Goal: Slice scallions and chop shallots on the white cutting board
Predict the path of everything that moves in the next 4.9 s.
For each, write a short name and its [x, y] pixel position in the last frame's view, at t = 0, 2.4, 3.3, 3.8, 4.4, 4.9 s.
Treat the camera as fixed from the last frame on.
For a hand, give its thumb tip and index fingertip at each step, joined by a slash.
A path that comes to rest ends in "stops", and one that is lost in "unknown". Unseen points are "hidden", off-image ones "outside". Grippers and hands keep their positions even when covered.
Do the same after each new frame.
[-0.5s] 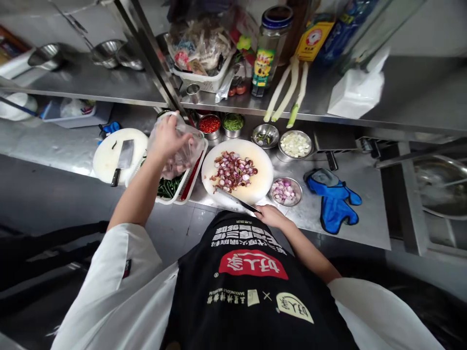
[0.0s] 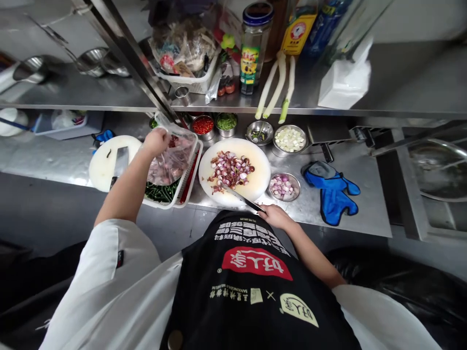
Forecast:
clear plastic bag of shallots: [172, 158] [184, 143] [253, 130] hidden hidden hidden
black-handled cleaver: [242, 199] [259, 193] [288, 187] [282, 181] [269, 181] [267, 177]
left hand: [172, 139]/[168, 140] [158, 118]/[156, 122] [245, 111]/[252, 106] unknown
right hand: [258, 212]/[259, 214] [270, 213]/[272, 218] [295, 208]/[292, 214] [289, 198]/[286, 205] [279, 200]/[278, 204] [273, 198]/[273, 201]

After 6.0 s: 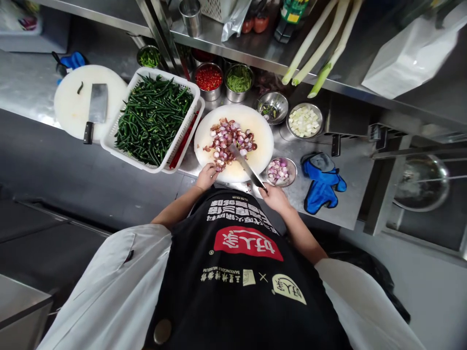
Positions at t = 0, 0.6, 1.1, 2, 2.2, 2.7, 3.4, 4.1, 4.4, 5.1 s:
black-handled cleaver: [247, 167] [233, 179] [237, 178] [236, 173] [231, 175] [227, 173] [267, 172] [255, 123] stops
small purple shallot: [218, 168] [218, 168] [221, 166] [218, 166] [217, 166] [215, 165] [216, 164] [211, 165] [209, 167] [227, 166]
left hand: [218, 173]/[220, 170] [217, 172]/[220, 174] [218, 170]/[220, 171] [214, 170]/[216, 170] [216, 171]/[218, 172] [216, 170]/[217, 171] [215, 169]/[215, 161] [212, 169]/[211, 165] [211, 170]/[210, 165] [226, 170]/[226, 167]
right hand: [260, 189]/[260, 189] [246, 192]/[247, 192] [249, 192]/[250, 192] [250, 191]/[251, 191] [246, 191]/[247, 191] [240, 188]/[242, 190] [265, 182]/[266, 181] [266, 147]/[267, 139] [266, 148]/[266, 138] [260, 153]/[262, 144]

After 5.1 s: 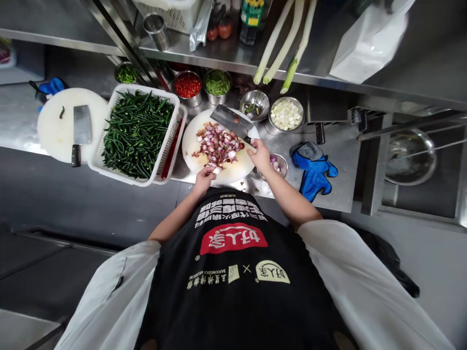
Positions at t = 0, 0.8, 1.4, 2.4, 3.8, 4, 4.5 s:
small purple shallot: [216, 170] [236, 176] [238, 176] hidden hidden hidden hidden
left hand: [215, 174]/[215, 171] [235, 178]/[235, 173] [235, 183]/[236, 179] [210, 172]/[207, 170] [226, 175]/[225, 172] stops
right hand: [246, 152]/[247, 143] [237, 175]/[244, 170] [234, 179]/[239, 174] unknown

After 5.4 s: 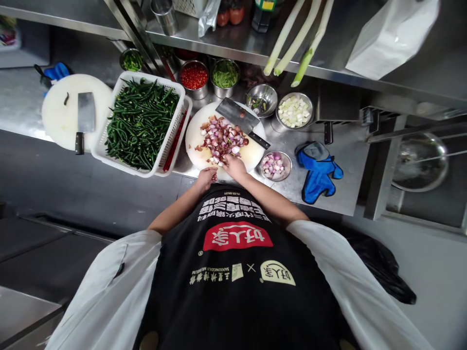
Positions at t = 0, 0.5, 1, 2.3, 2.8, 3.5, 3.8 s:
small purple shallot: hidden [224, 164] [231, 164] [233, 165] [233, 169] hidden hidden
left hand: [219, 170]/[217, 169] [225, 166]/[223, 167] [232, 165]/[231, 167] [233, 170]/[230, 166] [231, 170]/[229, 168] [216, 168]/[215, 167] [220, 167]/[212, 169]
right hand: [225, 166]/[224, 161] [225, 162]/[230, 158] [232, 161]/[240, 158] [233, 162]/[237, 161] [241, 167]/[243, 166] [272, 167]/[273, 166] [263, 163]/[262, 158]

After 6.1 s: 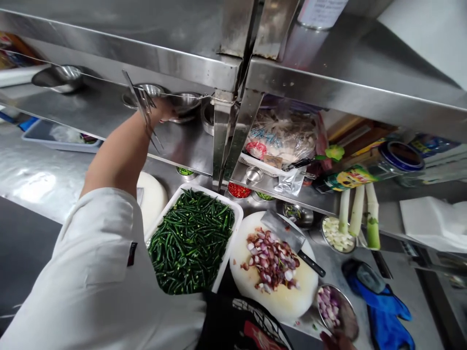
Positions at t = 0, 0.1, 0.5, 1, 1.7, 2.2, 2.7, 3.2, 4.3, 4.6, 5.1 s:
straight-sided steel cup: hidden hidden hidden [373, 307] [389, 289] [401, 288] [365, 281] [361, 280] [370, 285] [392, 300] [390, 303]
shallow steel bowl: hidden [178, 103] [228, 184] [307, 309] [415, 337] [395, 323] [352, 306] [388, 331] stops

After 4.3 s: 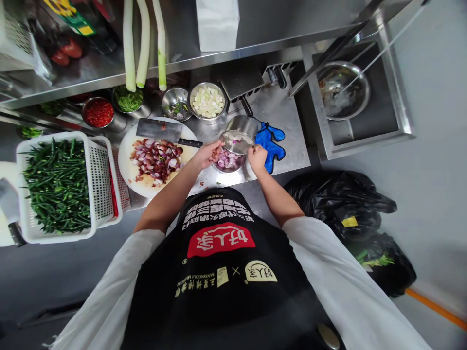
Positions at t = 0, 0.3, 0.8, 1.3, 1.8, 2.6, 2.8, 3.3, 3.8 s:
straight-sided steel cup: [240, 135] [251, 136] [249, 138] [238, 145] [236, 142] [243, 133] [250, 137] [267, 153] hidden
left hand: [223, 140]/[223, 146] [218, 158]/[212, 163] [217, 162]/[212, 166] [215, 162]/[210, 166] [222, 152]/[218, 154] [216, 147]/[213, 152] [214, 160]/[210, 164] [212, 168]/[208, 170] [218, 171]/[215, 171]
right hand: [252, 149]/[249, 154] [251, 152]/[252, 153] [246, 156]/[248, 154] [244, 157]/[243, 160] [247, 156]/[245, 155] [252, 150]/[251, 153] [251, 152]/[252, 150] [267, 165]/[269, 164] unknown

